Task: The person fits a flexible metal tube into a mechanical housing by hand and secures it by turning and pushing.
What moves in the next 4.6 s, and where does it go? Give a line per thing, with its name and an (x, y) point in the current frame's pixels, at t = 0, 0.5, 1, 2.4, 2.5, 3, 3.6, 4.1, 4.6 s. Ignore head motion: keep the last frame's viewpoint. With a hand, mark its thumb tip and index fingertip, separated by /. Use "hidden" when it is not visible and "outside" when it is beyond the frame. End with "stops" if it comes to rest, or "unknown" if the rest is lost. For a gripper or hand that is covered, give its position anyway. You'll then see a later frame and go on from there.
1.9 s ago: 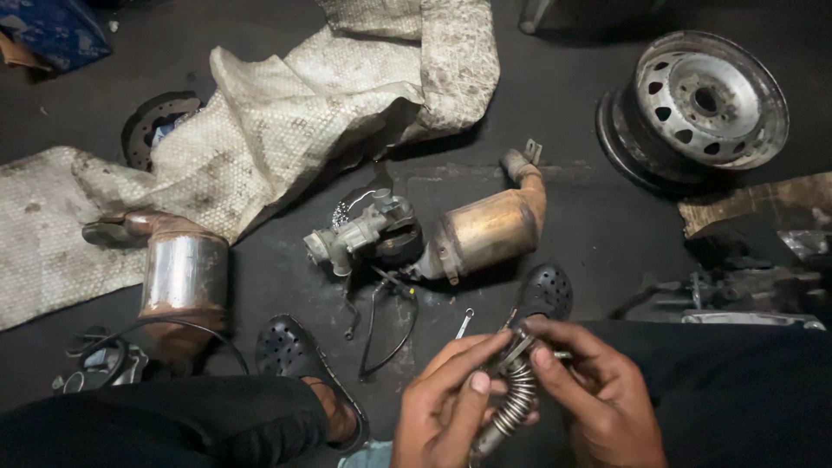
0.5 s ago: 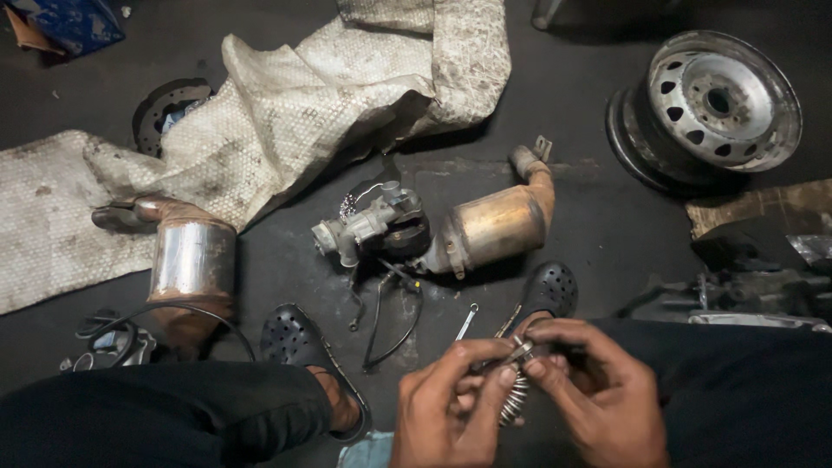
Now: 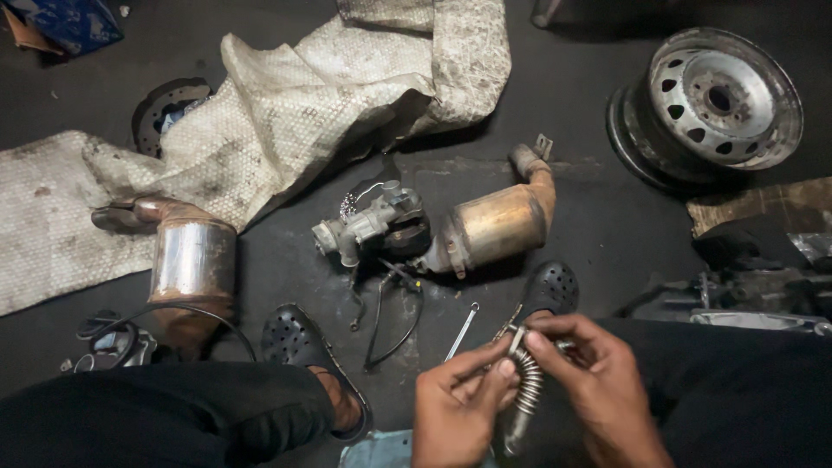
corrugated flexible metal tube: (529, 382) (524, 376) (523, 372) (465, 344) (456, 329) (423, 281) (420, 265) (414, 255) (411, 255)
left hand: (508, 367)/(511, 343) (497, 360)/(498, 347) (493, 348)/(491, 329) (443, 315)/(450, 308) (432, 317)/(438, 309) (417, 265)/(411, 271) (410, 244)/(404, 256) (432, 258)/(404, 254) (428, 253)/(397, 255)
right hand: (534, 342)/(529, 329) (520, 331)/(516, 324) (516, 328)/(503, 313) (476, 282)/(452, 285) (499, 277)/(475, 277) (448, 218)/(448, 214) (416, 240)/(418, 241) (405, 237)/(408, 243) (402, 238)/(404, 243)

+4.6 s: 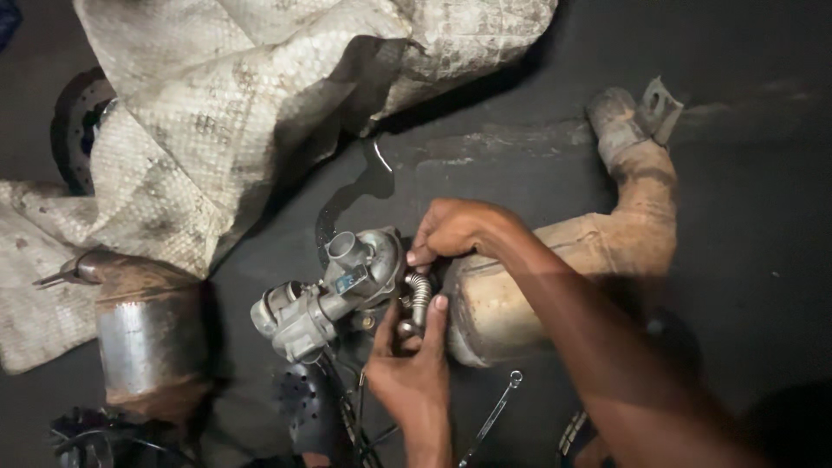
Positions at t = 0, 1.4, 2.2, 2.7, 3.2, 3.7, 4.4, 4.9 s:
left hand: (439, 303)/(398, 300) (425, 317)/(408, 311) (427, 316)/(395, 303) (430, 315)/(404, 308) (441, 305)/(418, 306) (438, 301)/(414, 296) (442, 306)/(423, 303) (442, 304)/(423, 300)
right hand: (410, 260)/(417, 261) (407, 256)/(411, 249) (406, 254)/(409, 242) stops

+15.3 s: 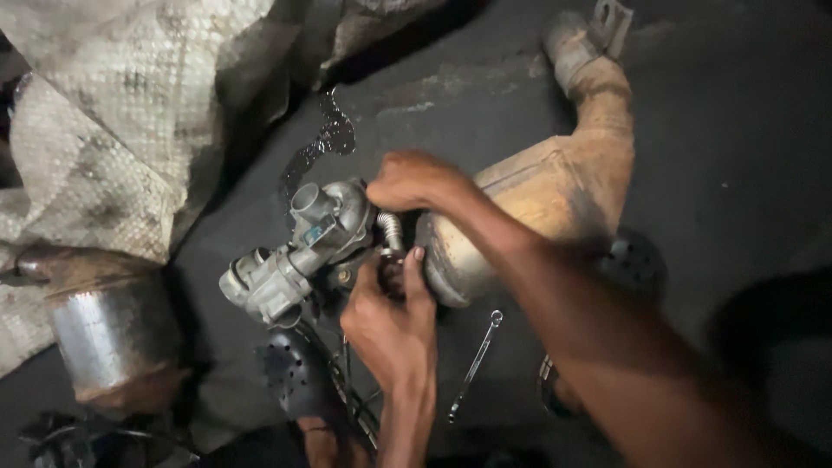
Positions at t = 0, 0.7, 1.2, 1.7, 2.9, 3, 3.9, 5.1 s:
right hand: (376, 195)/(390, 199) (397, 211)/(402, 211) (393, 193)/(397, 194) (395, 200)/(392, 201) (392, 195)/(395, 198) (380, 194)/(393, 197) (382, 198)/(389, 203) (406, 157)/(417, 157)

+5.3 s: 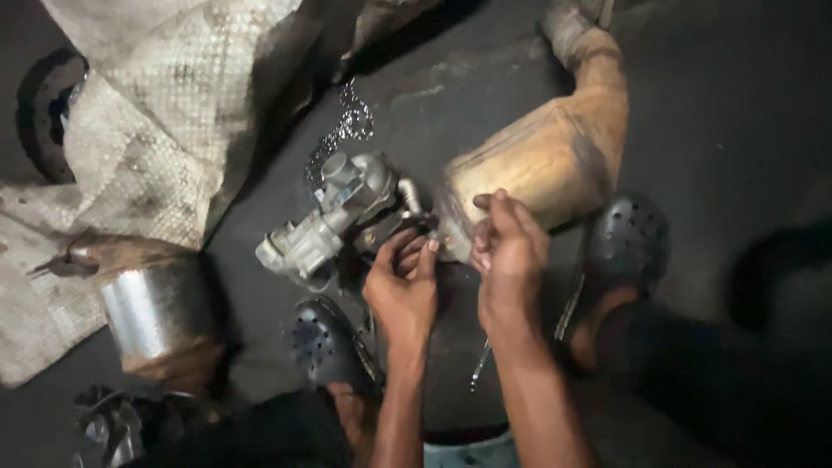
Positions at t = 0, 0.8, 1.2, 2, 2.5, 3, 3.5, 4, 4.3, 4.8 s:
corrugated flexible metal tube: (410, 195) (410, 168) (411, 174) (419, 174) (419, 175) (414, 179) (417, 176) (424, 179) (423, 181) (421, 185)
left hand: (431, 242)/(413, 231) (366, 206)/(363, 208) (374, 246)/(390, 204) (386, 240)/(405, 196) (379, 237)/(399, 195) (369, 232)/(394, 194) (376, 234)/(399, 190) (386, 252)/(398, 201) (376, 258)/(395, 203) (430, 250)/(416, 235)
right hand: (492, 192)/(475, 197) (425, 182)/(440, 171) (426, 185)/(442, 176) (432, 187)/(445, 181) (433, 188)/(446, 180) (436, 191)/(442, 180) (437, 188)/(441, 175) (443, 203)/(452, 189) (448, 206)/(451, 192) (440, 211)/(443, 195)

